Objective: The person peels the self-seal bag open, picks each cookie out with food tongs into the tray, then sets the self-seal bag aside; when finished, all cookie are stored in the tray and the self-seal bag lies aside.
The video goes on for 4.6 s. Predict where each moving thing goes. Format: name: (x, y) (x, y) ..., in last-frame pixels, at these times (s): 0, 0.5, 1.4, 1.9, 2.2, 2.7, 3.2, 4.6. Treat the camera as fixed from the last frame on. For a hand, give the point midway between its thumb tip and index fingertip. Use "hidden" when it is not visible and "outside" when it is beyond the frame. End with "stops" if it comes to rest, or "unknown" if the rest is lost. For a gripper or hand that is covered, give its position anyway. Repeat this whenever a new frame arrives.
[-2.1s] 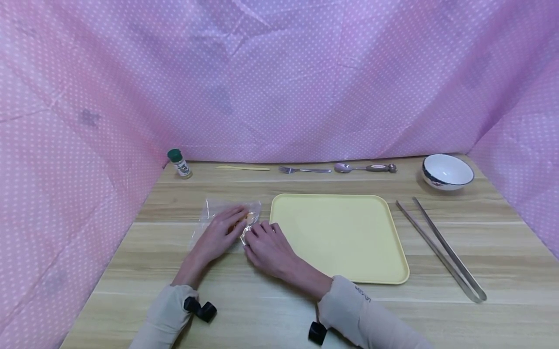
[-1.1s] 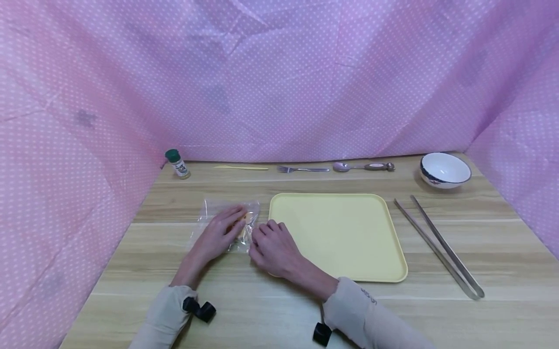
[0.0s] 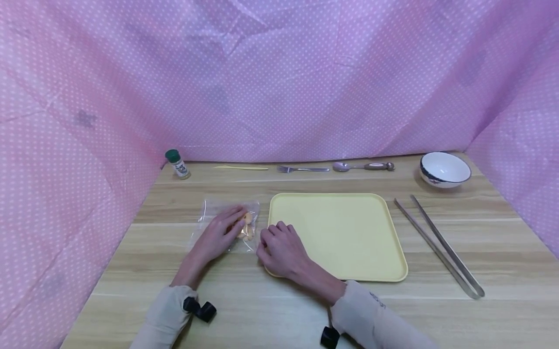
right hand: (261, 248) (264, 250) (256, 238) (260, 236) (262, 236) (263, 237) (268, 237) (370, 221)

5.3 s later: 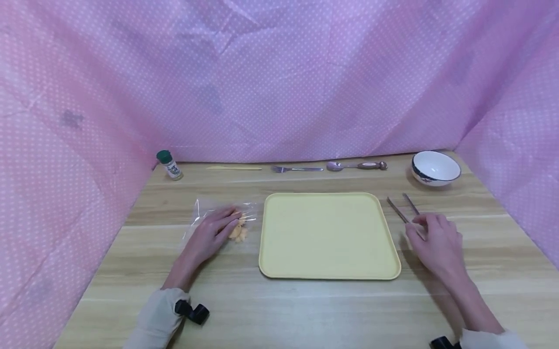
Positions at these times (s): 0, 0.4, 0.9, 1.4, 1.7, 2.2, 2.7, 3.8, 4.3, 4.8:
metal food tongs: (422, 231) (422, 231) (431, 242) (432, 243) (431, 243) (430, 236) (421, 231) (361, 226) (336, 229) (316, 229)
right hand: (414, 225) (429, 232) (435, 238) (432, 242) (434, 242) (440, 236) (426, 232) (365, 230) (338, 233) (315, 233)

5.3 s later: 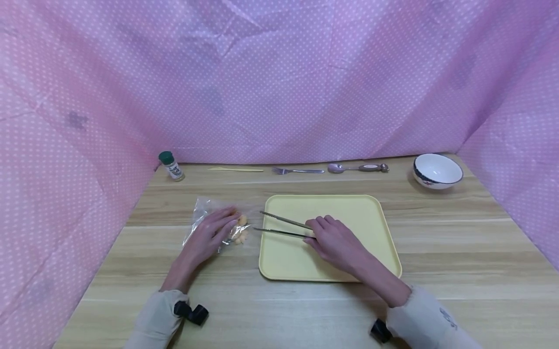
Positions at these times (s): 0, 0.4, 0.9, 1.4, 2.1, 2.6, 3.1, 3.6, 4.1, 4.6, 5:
metal food tongs: (306, 232) (299, 232) (290, 234) (285, 234) (283, 234) (285, 234) (301, 234) (320, 229) (329, 224) stops
round chocolate-chip cookie: hidden hidden (236, 232) (236, 232) (236, 231) (236, 230) (249, 227) (270, 218) (282, 210) stops
right hand: (305, 235) (297, 236) (288, 237) (282, 238) (282, 239) (284, 238) (300, 237) (320, 233) (329, 229) stops

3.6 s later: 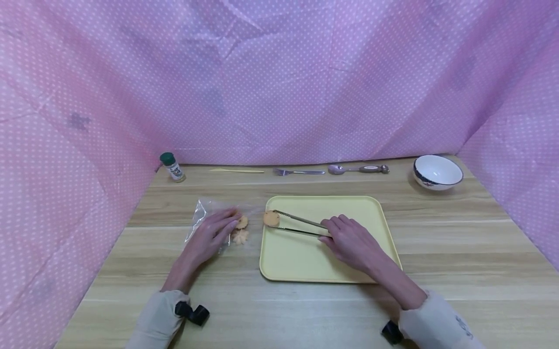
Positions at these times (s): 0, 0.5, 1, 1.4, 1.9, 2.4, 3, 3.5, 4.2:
metal food tongs: (321, 230) (329, 225) (329, 226) (329, 226) (316, 230) (303, 233) (292, 233) (287, 232) (285, 232)
round chocolate-chip cookie: (271, 219) (283, 210) stops
right hand: (321, 234) (329, 229) (330, 229) (328, 230) (316, 235) (302, 237) (290, 238) (284, 237) (285, 239)

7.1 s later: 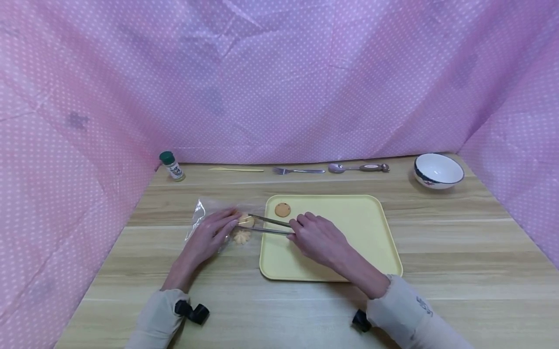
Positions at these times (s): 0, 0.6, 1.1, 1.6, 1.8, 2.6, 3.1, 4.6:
metal food tongs: (290, 230) (302, 229) (317, 228) (337, 225) (342, 226) (348, 226) (346, 225) (299, 236)
round swirl butter cookie: (246, 221) (256, 219) (270, 215) (291, 211) (295, 211) (302, 209) stops
right hand: (292, 235) (303, 235) (317, 233) (337, 232) (342, 233) (348, 231) (345, 229) (298, 240)

